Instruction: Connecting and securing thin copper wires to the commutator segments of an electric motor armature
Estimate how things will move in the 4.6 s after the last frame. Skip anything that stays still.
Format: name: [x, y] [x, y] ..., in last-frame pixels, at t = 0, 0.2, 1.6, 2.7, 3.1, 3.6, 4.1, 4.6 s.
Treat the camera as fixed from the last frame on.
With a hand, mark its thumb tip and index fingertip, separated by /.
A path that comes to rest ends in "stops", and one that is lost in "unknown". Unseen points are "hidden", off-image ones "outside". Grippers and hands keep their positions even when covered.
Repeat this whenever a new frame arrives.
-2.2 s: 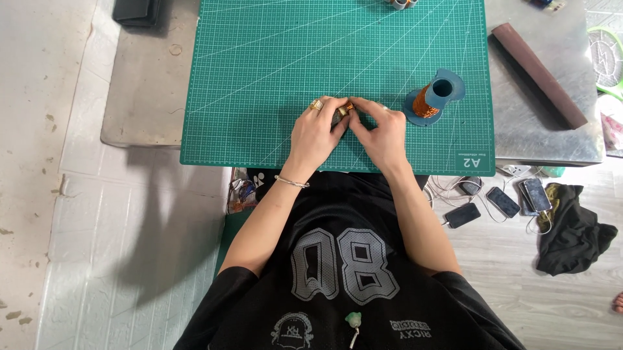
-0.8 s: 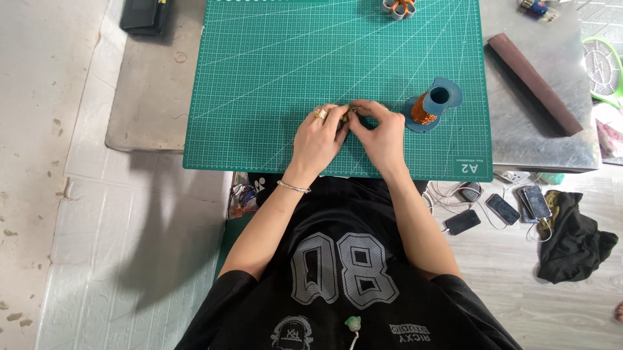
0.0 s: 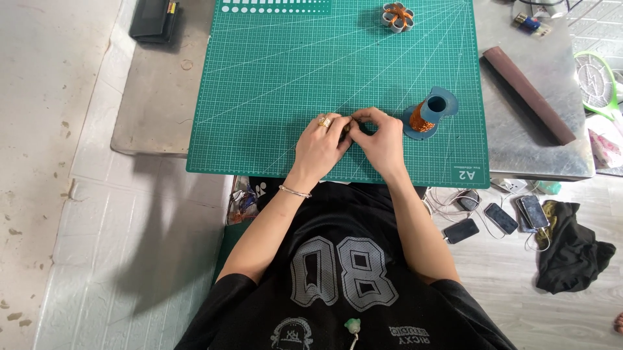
motor armature with copper commutator: [346, 129] [347, 128] [341, 127] [345, 122] [346, 119] [342, 112] [346, 120] [350, 114]
left hand: [350, 131]/[350, 122] [351, 133]/[350, 122] [346, 108]/[358, 105] [361, 122]/[353, 103] [362, 117]/[358, 105] [350, 112]/[355, 104] [366, 124]/[355, 104] [356, 115]/[361, 99]
right hand: [352, 124]/[351, 115] [354, 124]/[353, 116] [367, 117]/[360, 116] stops

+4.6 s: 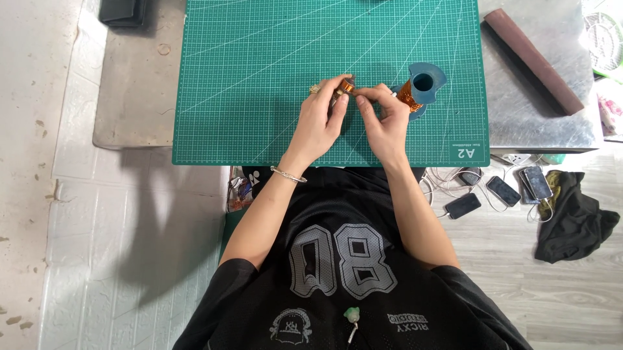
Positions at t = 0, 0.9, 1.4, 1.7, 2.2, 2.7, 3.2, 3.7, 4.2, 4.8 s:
motor armature with copper commutator: [340, 94] [340, 96] [341, 93] [340, 96] [341, 96] [328, 81] [305, 72] [260, 64] [273, 82] [285, 92]
blue spool of copper wire: [419, 90] [419, 90] [419, 90] [419, 90] [419, 90] [404, 93] [402, 106] [412, 109] [427, 101] [427, 101]
thin copper wire strand: hidden hidden hidden hidden hidden [365, 89] [352, 78] [329, 68] [332, 77] [302, 86]
left hand: [346, 94]/[351, 77] [353, 101]/[347, 76] [351, 98]/[349, 78] [352, 98]/[350, 75] [352, 93]/[353, 87] [338, 82]/[340, 80] [313, 73]/[318, 70] [261, 50]/[268, 52] [273, 60]/[283, 61] [293, 88]/[297, 83]
right hand: [360, 96]/[352, 92] [362, 95]/[354, 90] [361, 93]/[355, 89] [362, 93]/[356, 89] [363, 94]/[356, 91] [397, 95]/[397, 96] [403, 78]/[414, 98] [407, 74]/[425, 93] [423, 59]/[429, 72] [306, 89]/[305, 88]

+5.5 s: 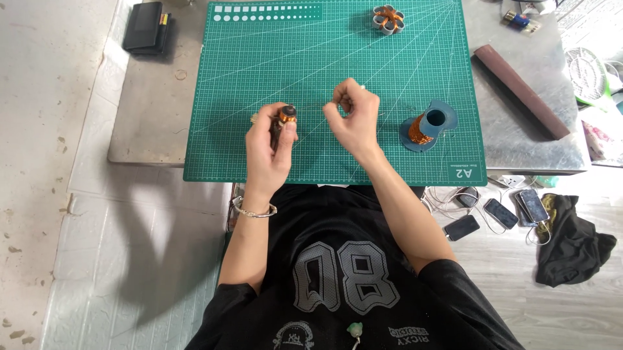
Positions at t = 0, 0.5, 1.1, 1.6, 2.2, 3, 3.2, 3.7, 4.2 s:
motor armature with copper commutator: [283, 122] [266, 127] [252, 133] [220, 118] [304, 117] [339, 148] stops
thin copper wire strand: [311, 109] [310, 107] [303, 110] [291, 105] [346, 116] [365, 127] stops
left hand: [290, 121]/[293, 112] [271, 127]/[275, 116] [257, 133]/[262, 121] [222, 115]/[228, 104] [314, 120]/[312, 108] [358, 149]/[354, 133] stops
right hand: [334, 105]/[334, 105] [349, 98]/[350, 100] [359, 97]/[360, 98] [359, 107]/[356, 106] [366, 117]/[364, 117] [371, 123]/[372, 123] stops

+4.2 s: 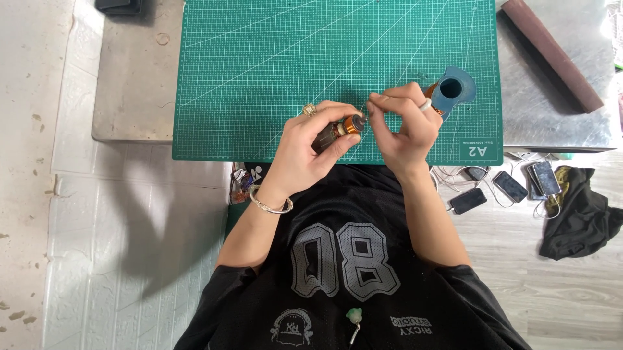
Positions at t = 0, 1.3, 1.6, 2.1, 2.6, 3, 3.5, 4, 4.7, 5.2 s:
motor armature with copper commutator: [336, 132] [342, 129] [340, 131] [345, 140] [349, 144] [351, 143] [351, 143] [353, 144] [304, 92] [305, 87]
thin copper wire strand: [367, 109] [363, 110] [365, 104] [371, 106] [372, 107] [373, 105] [371, 104] [372, 105] [335, 92] [330, 103]
left hand: [354, 135]/[356, 115] [359, 133]/[360, 113] [356, 135]/[356, 115] [361, 146]/[360, 127] [366, 149]/[365, 129] [367, 149]/[365, 131] [366, 149]/[366, 131] [368, 151]/[368, 132] [320, 95]/[322, 84] [322, 86]/[319, 75]
right hand: [372, 96]/[371, 99] [366, 106]/[363, 104] [372, 101]/[368, 99] [375, 97]/[373, 95] [378, 99]/[375, 96] [377, 99]/[375, 94] [375, 101]/[372, 99] [374, 102]/[370, 101] [345, 101]/[339, 88] [334, 105]/[331, 107]

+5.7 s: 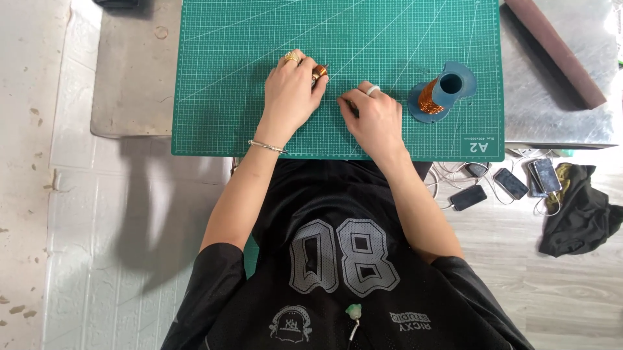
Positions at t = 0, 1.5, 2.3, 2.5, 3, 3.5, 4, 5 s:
motor armature with copper commutator: [313, 77] [302, 91] stops
left hand: [324, 75]/[310, 78] [358, 103]/[359, 102] [350, 103]/[353, 104] [349, 99]/[355, 100] [355, 105]/[357, 103] [349, 103]/[354, 100] [356, 108]/[360, 105] [355, 111]/[359, 103]
right hand: [342, 97]/[348, 104] [359, 103]/[354, 108] [359, 111]/[356, 99] [362, 107]/[362, 105] [366, 103]/[367, 103] [373, 100]/[375, 103] [365, 104]/[362, 104] [363, 106]/[361, 107]

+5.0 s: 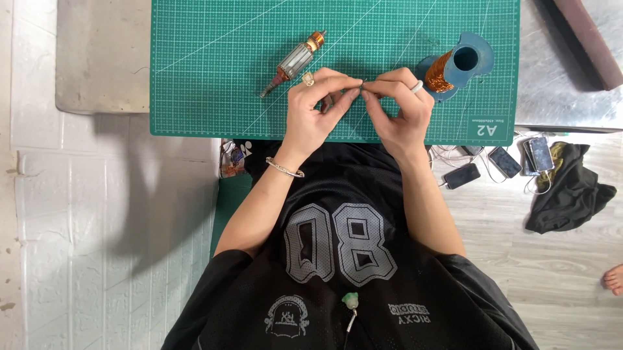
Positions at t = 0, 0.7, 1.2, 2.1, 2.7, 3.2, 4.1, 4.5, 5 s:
thin copper wire strand: [362, 86] [359, 84] [356, 95] [354, 90] [354, 88] [358, 94] stops
left hand: [356, 90]/[362, 81] [354, 88]/[358, 82] [355, 99]/[358, 91] [350, 90]/[351, 90] [349, 92]/[349, 94] [356, 97]/[354, 98] [356, 103]/[353, 104] stops
right hand: [366, 84]/[364, 85] [367, 89]/[360, 87] [357, 98]/[357, 94] [356, 96]/[363, 70] [358, 90]/[353, 87] [362, 92]/[356, 95] [360, 99]/[360, 99] [363, 101]/[362, 101] [367, 97]/[363, 102]

